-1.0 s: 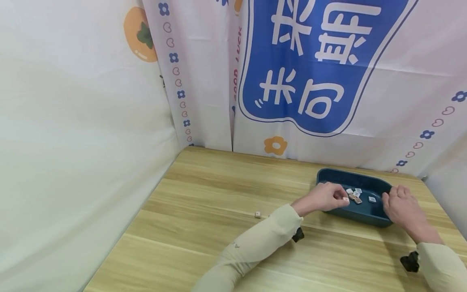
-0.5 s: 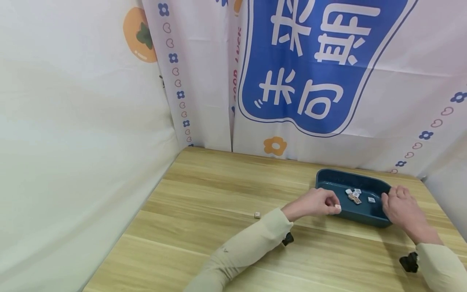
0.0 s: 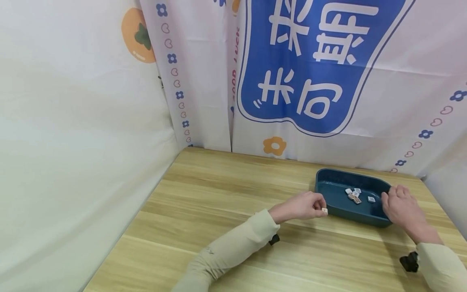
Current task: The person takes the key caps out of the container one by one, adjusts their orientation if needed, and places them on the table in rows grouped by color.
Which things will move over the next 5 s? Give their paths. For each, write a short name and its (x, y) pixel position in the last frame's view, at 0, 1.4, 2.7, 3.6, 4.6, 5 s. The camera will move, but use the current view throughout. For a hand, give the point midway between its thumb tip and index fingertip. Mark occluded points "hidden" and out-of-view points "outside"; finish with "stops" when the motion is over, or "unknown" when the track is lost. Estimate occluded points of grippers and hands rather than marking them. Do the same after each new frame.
small beige key cap: (325, 211) (290, 215) hidden (282, 219) hidden hidden
left hand: (319, 212) (284, 217) (282, 219) (306, 210) (342, 204) (347, 201)

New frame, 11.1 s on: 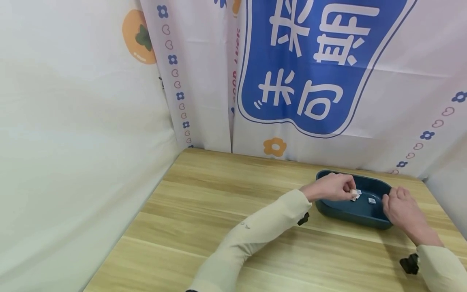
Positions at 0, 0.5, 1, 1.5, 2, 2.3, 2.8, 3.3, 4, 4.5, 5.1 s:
small beige key cap: (354, 192) (346, 191) (339, 192) (329, 199) (320, 204) (316, 209) (305, 216) (300, 221) (298, 224) stops
left hand: (347, 193) (338, 192) (331, 195) (322, 200) (313, 204) (307, 210) (297, 217) (292, 222) (290, 224) (290, 225) (295, 215)

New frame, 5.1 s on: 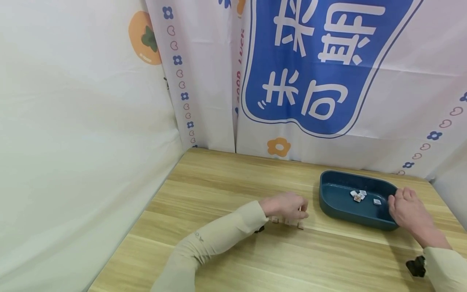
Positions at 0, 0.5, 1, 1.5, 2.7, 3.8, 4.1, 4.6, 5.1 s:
left hand: (299, 215) (308, 208) (331, 207) (347, 202) (355, 201) (352, 198) (352, 197) (351, 199) (350, 202)

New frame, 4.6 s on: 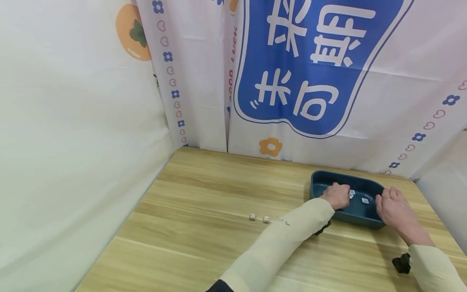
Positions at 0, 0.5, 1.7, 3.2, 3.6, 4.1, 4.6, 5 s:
small beige key cap: hidden hidden (360, 196) (351, 192) (349, 194) (342, 195) (333, 199) (328, 202)
left hand: (341, 198) (340, 201) (354, 200) (346, 195) (342, 197) (336, 197) (327, 200) (322, 202)

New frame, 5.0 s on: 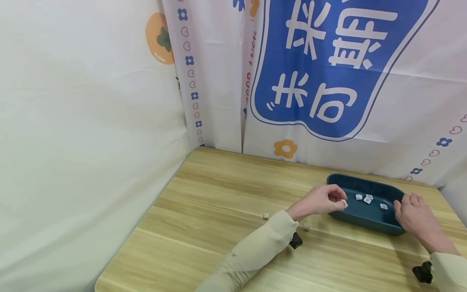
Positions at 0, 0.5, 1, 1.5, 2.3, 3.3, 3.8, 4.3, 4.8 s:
small beige key cap: (344, 204) (339, 210) (332, 219) (328, 225) (326, 227) (323, 229) stops
left hand: (339, 204) (332, 210) (326, 220) (322, 225) (319, 227) (316, 228) (320, 220) (328, 213) (348, 205)

